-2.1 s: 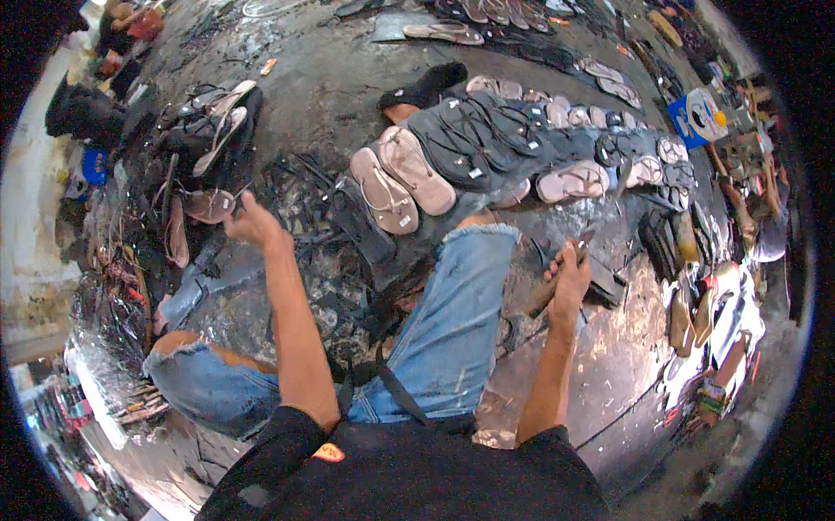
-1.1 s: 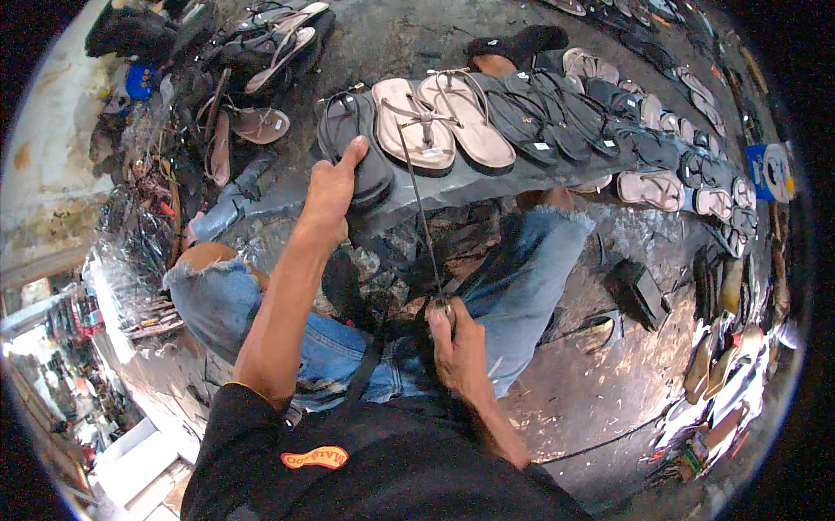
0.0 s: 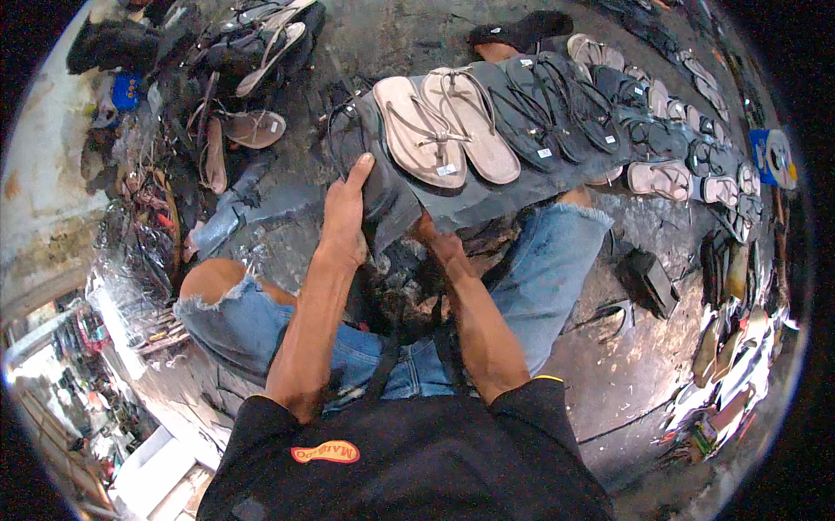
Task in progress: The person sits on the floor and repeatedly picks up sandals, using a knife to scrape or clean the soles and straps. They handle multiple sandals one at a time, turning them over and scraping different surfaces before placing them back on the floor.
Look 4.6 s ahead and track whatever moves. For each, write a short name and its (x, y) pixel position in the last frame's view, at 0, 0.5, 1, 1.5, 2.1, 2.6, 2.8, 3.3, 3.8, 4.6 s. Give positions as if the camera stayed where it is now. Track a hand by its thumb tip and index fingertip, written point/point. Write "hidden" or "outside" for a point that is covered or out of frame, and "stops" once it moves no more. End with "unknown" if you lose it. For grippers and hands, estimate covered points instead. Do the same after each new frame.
long knife: (417, 208) (412, 196) (394, 155) (439, 373) (307, 278) (559, 173) (449, 304) (405, 260) (426, 308) (401, 155)
black thong sandal: (359, 159) (341, 215) (352, 323) (359, 392) (351, 368) (245, 276) (283, 273) (331, 271) (335, 288) (355, 272)
pink thong sandal: (419, 133) (418, 158) stops
pink thong sandal: (471, 125) (460, 144) stops
left hand: (366, 157)/(382, 164) (350, 228)/(352, 226) (301, 269)/(301, 238) (311, 338)/(323, 307) (332, 321)/(335, 298) (291, 311)/(283, 274) (312, 302)/(321, 277) (380, 324)/(356, 287) (355, 331)/(358, 326) (401, 363)/(352, 313)
right hand: (413, 233)/(419, 219) (378, 157)/(378, 172) (385, 278)/(390, 246) (470, 415)/(478, 404) (381, 301)/(408, 286) (555, 248)/(522, 236) (478, 371)/(479, 355) (457, 327)/(473, 316) (435, 341)/(439, 333) (393, 212)/(389, 220)

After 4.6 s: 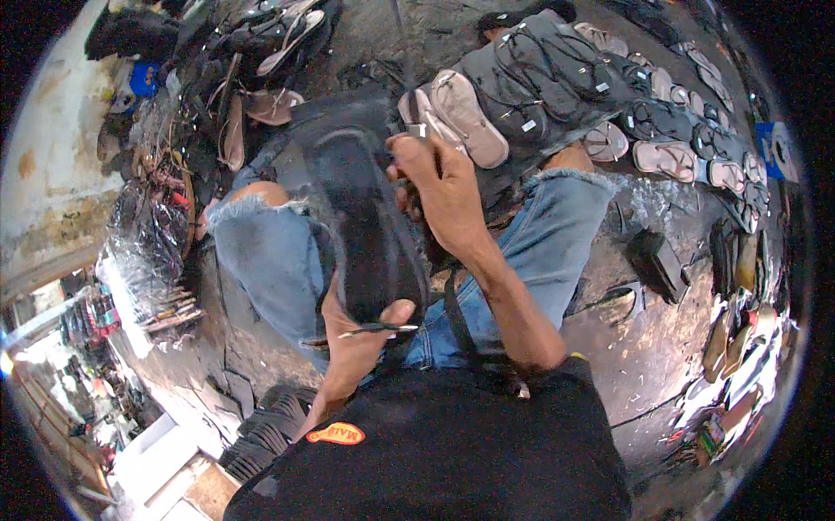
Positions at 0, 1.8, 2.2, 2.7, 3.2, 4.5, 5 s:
long knife: (412, 104) hidden (431, 206) (403, 192) (697, 278) (653, 287) (687, 277)
black thong sandal: (365, 228) (319, 159) (342, 212) (344, 247) hidden hidden (270, 169)
pink thong sandal: (424, 117) (424, 117) (424, 117) (424, 117) (424, 117) (413, 62) (424, 69)
pink thong sandal: (470, 119) (470, 119) (470, 119) (470, 119) (470, 119) (459, 72) (466, 71)
left hand: (408, 321)/(360, 270) (374, 196)/(354, 166) (362, 235)/(364, 205) (364, 297)/(346, 260) (416, 156)/(416, 158) (418, 92)/(371, 75) (449, 99)/(414, 93)
right hand: (404, 151)/(400, 168) (454, 224)/(453, 224) (491, 309)/(504, 299) (438, 261)/(453, 249) (673, 297)/(687, 296) (642, 299)/(633, 294) (664, 305)/(680, 306)

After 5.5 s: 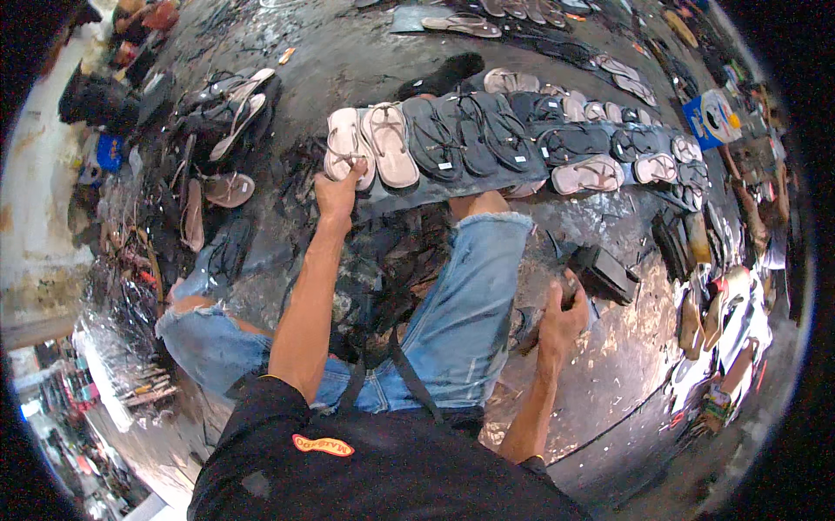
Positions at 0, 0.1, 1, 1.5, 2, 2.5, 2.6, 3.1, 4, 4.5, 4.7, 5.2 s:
long knife: (564, 271) (570, 237) (367, 275) (285, 201) (286, 201) (282, 158) (288, 152) (343, 286) (281, 261) (421, 317) (381, 328) (359, 318)
pink thong sandal: (347, 148) (325, 159) (288, 232) (283, 230) (283, 239) (261, 287) (260, 277) (276, 383) (289, 354) (218, 277) (228, 286) (265, 295)
pink thong sandal: (390, 146) (369, 154) (323, 207) (318, 205) (323, 217) (314, 225) (312, 227) (297, 241) stops
rubber sheet with black sandals attached: (470, 141) (452, 144) (359, 162) (347, 158) (337, 166) (351, 188) stops
left hand: (363, 164)/(333, 174) (342, 177)/(311, 187) (304, 236)/(315, 241) (301, 234)/(313, 242) (296, 249)/(304, 252) (300, 352)/(273, 334) (321, 346)/(283, 318) (241, 301)/(267, 295) (286, 310)/(297, 295) (236, 274)/(245, 253) (253, 280)/(263, 261) (311, 325)/(300, 300)
right hand: (560, 287)/(571, 276) (538, 267)/(541, 253) (361, 289)/(386, 294) (378, 267)/(377, 247) (336, 258)/(342, 252) (257, 230)/(268, 232) (258, 229)/(271, 221) (393, 340)/(392, 322) (299, 258)/(331, 269) (416, 321)/(412, 316) (419, 382)/(427, 374) (390, 339)/(406, 332)

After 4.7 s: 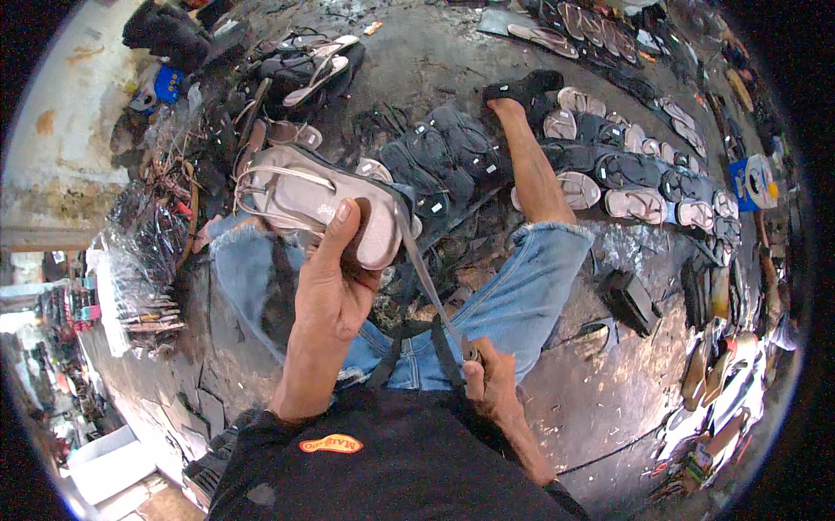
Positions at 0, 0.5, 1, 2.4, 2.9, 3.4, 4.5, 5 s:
long knife: (434, 297) (418, 281) (396, 301) (430, 367) (359, 258) hidden (576, 263) (550, 233)
pink thong sandal: (320, 206) (335, 237) (331, 236) (359, 344) (362, 326) (318, 263) (292, 213) hidden
pink thong sandal: (374, 173) (374, 173) (374, 173) (374, 173) (374, 173) (374, 173) (374, 173) (394, 193)
left hand: (336, 213)/(348, 199) (373, 276)/(363, 252) (330, 262)/(335, 256) (318, 277)/(331, 269) (354, 276)/(360, 267) (326, 252)/(344, 226) (335, 247)/(314, 225) (423, 205)/(383, 213)
right hand: (461, 357)/(467, 352) (446, 307)/(459, 306) (418, 323)/(427, 328) (462, 406)/(465, 398) (414, 291)/(430, 288) (447, 262)/(447, 271) (587, 259)/(558, 268) (546, 262)/(518, 276)

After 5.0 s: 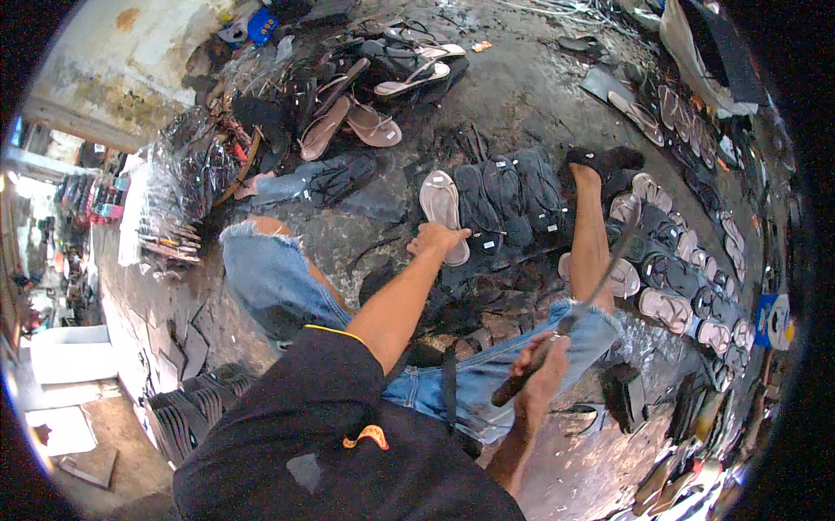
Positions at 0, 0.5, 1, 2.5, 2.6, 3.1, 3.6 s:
long knife: (581, 310) (557, 266) (564, 274) (473, 287) (463, 278) (469, 240) (478, 164)
pink thong sandal: (444, 215) (443, 171) (436, 194) (419, 219) (414, 219) (413, 219) (394, 244)
rubber sheet with black sandals attached: (511, 204) (508, 185) (502, 198) (503, 209) (496, 207) (495, 207) (502, 221)
left hand: (466, 235)/(424, 229) (456, 196)/(439, 193) (460, 221)/(412, 207) (426, 220)/(438, 242) (424, 221)/(437, 244) (417, 221)/(427, 244) (399, 297)/(382, 269)
right hand: (567, 336)/(537, 339) (549, 302)/(528, 308) (547, 296)/(534, 297) (470, 299)/(481, 294) (463, 296)/(475, 291) (447, 243)/(462, 248) (434, 205)/(429, 206)

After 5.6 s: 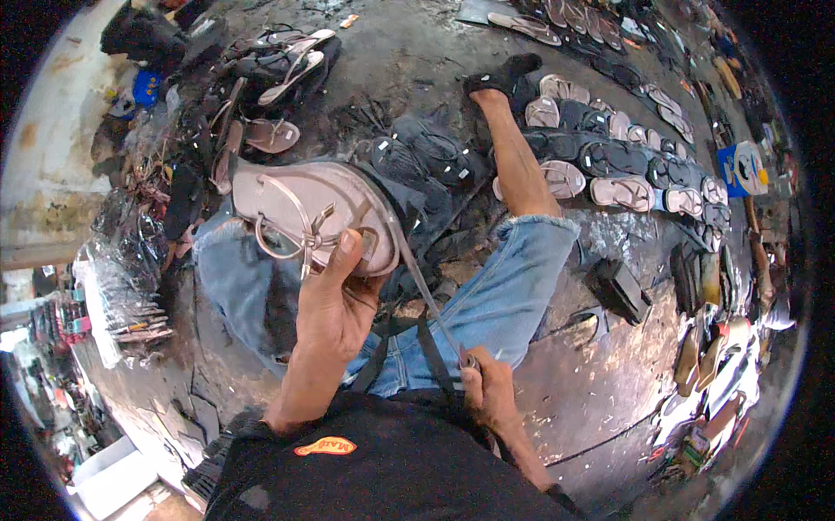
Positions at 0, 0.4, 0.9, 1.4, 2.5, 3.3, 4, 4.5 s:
long knife: (431, 302) (393, 229) (407, 230) (360, 256) (417, 331) (407, 152) (377, 262) (355, 279)
pink thong sandal: (317, 215) (330, 231) (315, 244) (324, 249) (339, 344) (271, 197) (313, 242) (311, 248)
left hand: (340, 237)/(347, 221) (375, 281)/(365, 258) (333, 277)/(335, 273) (338, 291)/(339, 280) (322, 275)/(340, 270) (321, 191)/(329, 172) (326, 251)/(344, 246) (335, 276)/(329, 257)
right hand: (457, 365)/(465, 365) (434, 273)/(446, 276) (419, 282)/(419, 290) (402, 295)/(408, 294) (447, 368)/(458, 365) (426, 213)/(423, 230) (448, 313)/(465, 310) (408, 332)/(415, 311)

